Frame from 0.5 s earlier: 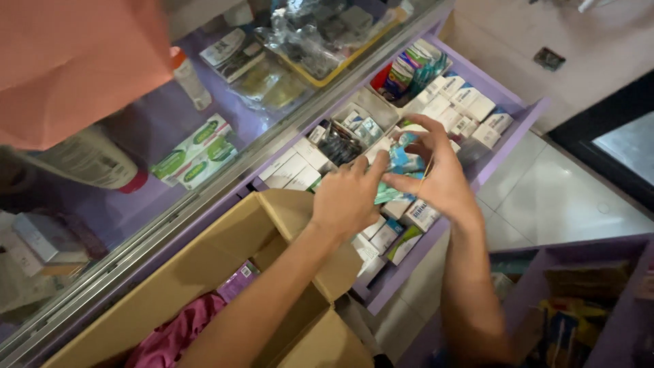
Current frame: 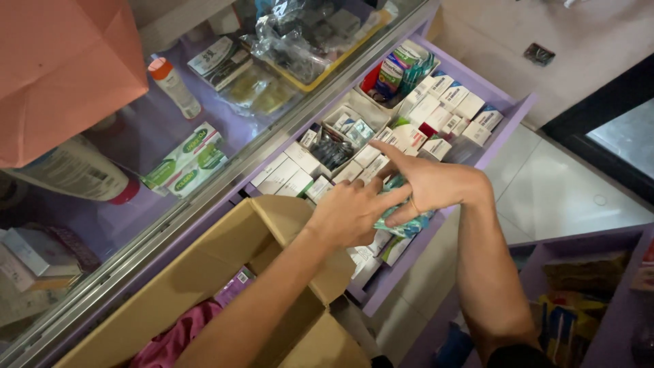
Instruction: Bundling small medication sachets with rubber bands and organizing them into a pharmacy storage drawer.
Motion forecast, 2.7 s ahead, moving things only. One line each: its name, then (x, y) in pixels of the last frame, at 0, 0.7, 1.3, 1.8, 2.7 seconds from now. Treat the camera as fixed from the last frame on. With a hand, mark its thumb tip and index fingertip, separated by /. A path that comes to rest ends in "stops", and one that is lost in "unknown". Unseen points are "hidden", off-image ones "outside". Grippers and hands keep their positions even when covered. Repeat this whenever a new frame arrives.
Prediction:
bundle of blue medication sachets: (403, 208) (415, 207) (381, 171) (369, 156) (387, 134)
left hand: (369, 227)/(405, 188) (386, 226)/(391, 201) (359, 198)/(360, 159) (380, 189)/(344, 160) (409, 143)/(374, 130)
right hand: (392, 226)/(366, 141) (444, 207)/(395, 129) (387, 218)/(388, 129) (369, 198)/(378, 142) (415, 151)/(412, 127)

